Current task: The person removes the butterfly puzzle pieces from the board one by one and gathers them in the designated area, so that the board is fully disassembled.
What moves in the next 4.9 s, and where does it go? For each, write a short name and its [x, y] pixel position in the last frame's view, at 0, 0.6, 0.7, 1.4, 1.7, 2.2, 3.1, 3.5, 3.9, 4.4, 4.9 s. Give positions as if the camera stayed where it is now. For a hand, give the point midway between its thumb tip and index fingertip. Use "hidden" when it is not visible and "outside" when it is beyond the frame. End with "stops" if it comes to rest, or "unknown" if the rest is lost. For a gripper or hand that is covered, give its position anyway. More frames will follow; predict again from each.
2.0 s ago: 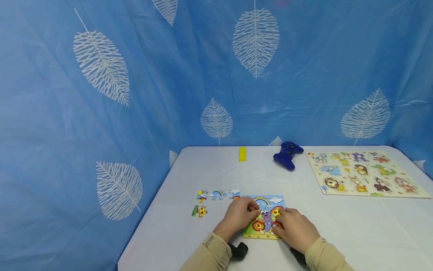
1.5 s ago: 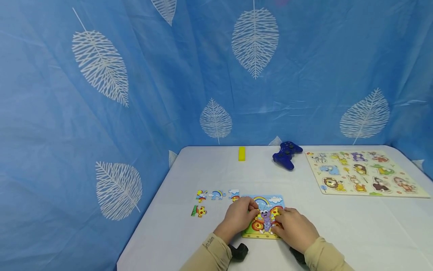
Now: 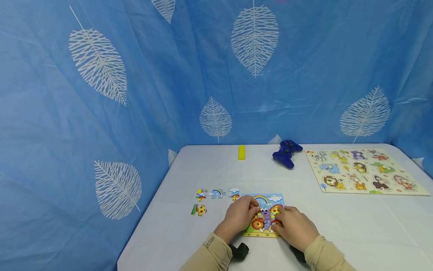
puzzle piece with purple butterfly face: [265, 214] [265, 213] [265, 213] [264, 212] [265, 211] [264, 212] [265, 212] [265, 212] [265, 211] [263, 206] [240, 205]
left hand: [260, 209] [261, 208] [261, 208] [263, 207] [264, 206] [264, 206] [264, 206] [264, 206] [263, 206] [261, 201] [239, 198]

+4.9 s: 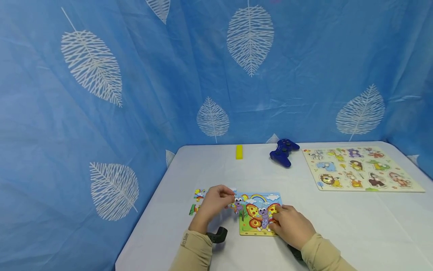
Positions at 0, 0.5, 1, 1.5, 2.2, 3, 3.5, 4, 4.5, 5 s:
puzzle piece with purple butterfly face: [237, 205] [214, 210] stops
left hand: [236, 197] [211, 202] [212, 205] [214, 205] [215, 206] [257, 204] [267, 209] [270, 213] stops
right hand: [273, 227] [273, 227] [272, 228] [272, 228] [272, 229] [275, 229] [274, 228] [279, 220] [279, 215] [278, 215]

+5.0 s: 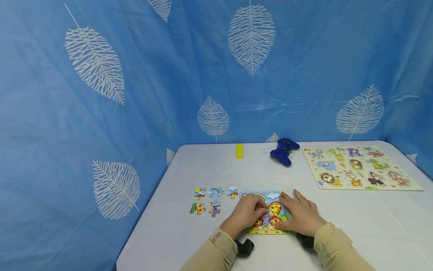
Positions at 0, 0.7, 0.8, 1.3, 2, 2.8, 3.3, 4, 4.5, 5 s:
puzzle piece with yellow spotted wing: [275, 210] [275, 210] [275, 210] [274, 208] [268, 202] [231, 207] [232, 207] [233, 205] [234, 205] hidden
left hand: [270, 212] [270, 212] [270, 211] [268, 208] [262, 202] [224, 207] [225, 210] [229, 207] [232, 203] [254, 224]

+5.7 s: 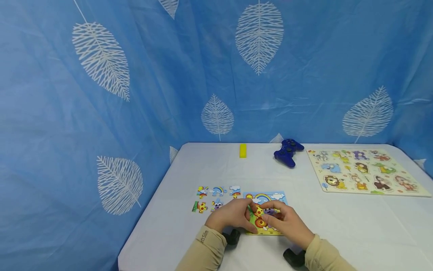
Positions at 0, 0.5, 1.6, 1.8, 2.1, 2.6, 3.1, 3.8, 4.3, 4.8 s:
green corner puzzle piece with red wing edge: [255, 224] [255, 224] [255, 224] [255, 223] [255, 222] [241, 217] [198, 224] stops
left hand: [258, 224] [258, 224] [257, 218] [257, 215] [257, 213] [241, 209] [200, 216] [198, 219] [211, 206] [262, 220]
right hand: [263, 213] [263, 225] [264, 227] [265, 226] [266, 226] [265, 226] [265, 227] [265, 226] [267, 221] [279, 213]

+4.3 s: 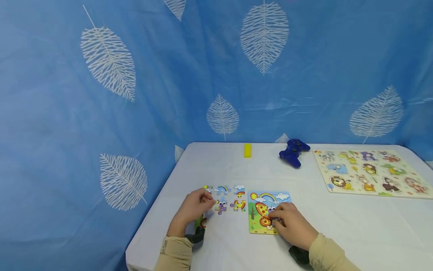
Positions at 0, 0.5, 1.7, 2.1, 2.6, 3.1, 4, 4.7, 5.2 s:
puzzle piece with purple butterfly body: hidden [274, 224] [274, 224] [274, 224] [274, 224] [273, 223] [227, 216] [220, 223] [219, 224]
left hand: [215, 206] [266, 220] [270, 225] [270, 225] [271, 222] [270, 217] [225, 212] [218, 219] [218, 212]
right hand: [271, 222] [283, 214] [283, 221] stops

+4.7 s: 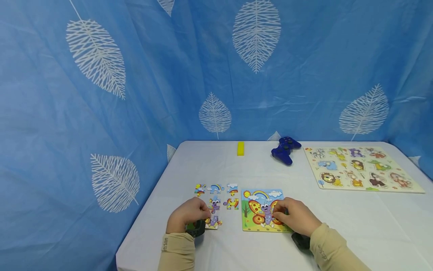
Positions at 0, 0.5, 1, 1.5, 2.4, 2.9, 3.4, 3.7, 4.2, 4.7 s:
corner puzzle piece with orange round wing: [278, 222] [278, 222] [278, 222] [278, 222] [282, 222] [283, 222] [283, 223] [283, 223] [251, 209] [235, 223]
left hand: [211, 218] [211, 211] [257, 213] [277, 224] [277, 219] [278, 218] [280, 219] [279, 218] [250, 206] [232, 220]
right hand: [275, 217] [275, 217] [279, 209] [281, 205] stops

